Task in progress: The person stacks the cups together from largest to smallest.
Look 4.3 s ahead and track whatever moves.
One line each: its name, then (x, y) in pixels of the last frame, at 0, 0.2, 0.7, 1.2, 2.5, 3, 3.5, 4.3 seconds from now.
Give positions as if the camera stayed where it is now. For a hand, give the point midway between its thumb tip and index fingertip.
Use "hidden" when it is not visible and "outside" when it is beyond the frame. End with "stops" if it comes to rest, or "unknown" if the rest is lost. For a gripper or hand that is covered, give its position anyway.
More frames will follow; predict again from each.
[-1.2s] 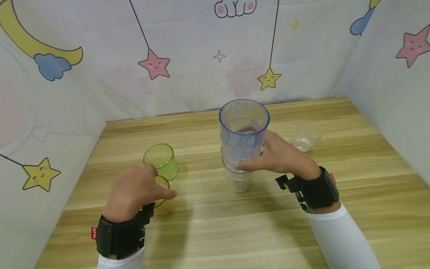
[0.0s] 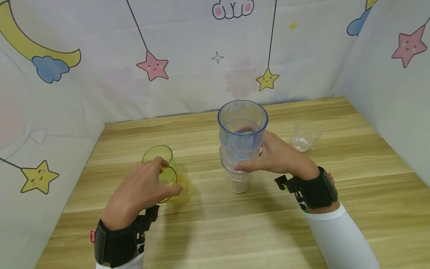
yellow translucent cup: (172, 186) (175, 184) (175, 176) (180, 169) (186, 159) (185, 155) (183, 152) (182, 150)
left hand: (172, 176) (175, 173) (176, 168) (180, 161) (187, 158) (184, 151) (185, 149) (183, 144)

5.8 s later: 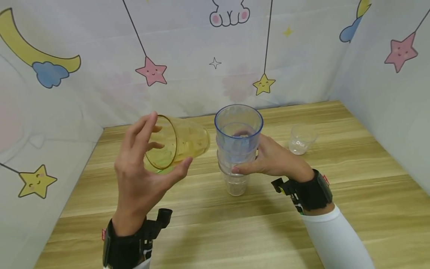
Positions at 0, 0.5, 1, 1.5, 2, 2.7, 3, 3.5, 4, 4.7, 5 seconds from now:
yellow translucent cup: (176, 142) (174, 138) (178, 132) (185, 123) (198, 115) (213, 108) (231, 116) (238, 121) stops
left hand: (170, 136) (164, 132) (165, 128) (170, 122) (181, 113) (189, 110) (215, 112) (232, 118) (224, 120) (221, 131) (217, 135)

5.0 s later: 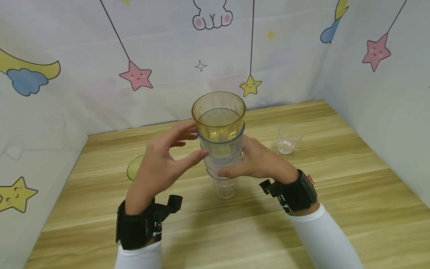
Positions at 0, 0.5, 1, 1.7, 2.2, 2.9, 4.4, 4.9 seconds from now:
left hand: (200, 138) (189, 136) (181, 134) (173, 135) (166, 136) (156, 143) (149, 156) (148, 159)

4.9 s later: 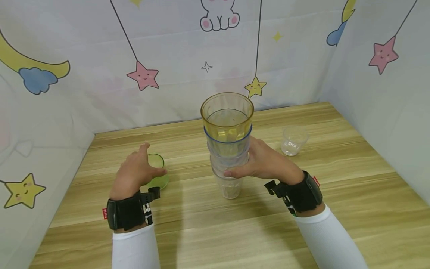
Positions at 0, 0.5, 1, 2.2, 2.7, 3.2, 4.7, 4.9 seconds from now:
green translucent cup: (157, 171) (156, 167) (158, 161) (168, 155) (170, 150) (172, 147) hidden hidden
left hand: (155, 158) (156, 156) (158, 151) (169, 144) (174, 137) (175, 130) (143, 114) (143, 115)

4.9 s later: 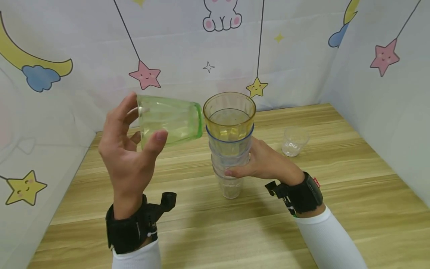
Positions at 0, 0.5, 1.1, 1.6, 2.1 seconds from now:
green translucent cup: (169, 122) (167, 115) (172, 107) (176, 101) (200, 91)
left hand: (147, 114) (143, 114) (148, 113) (152, 100) (189, 80)

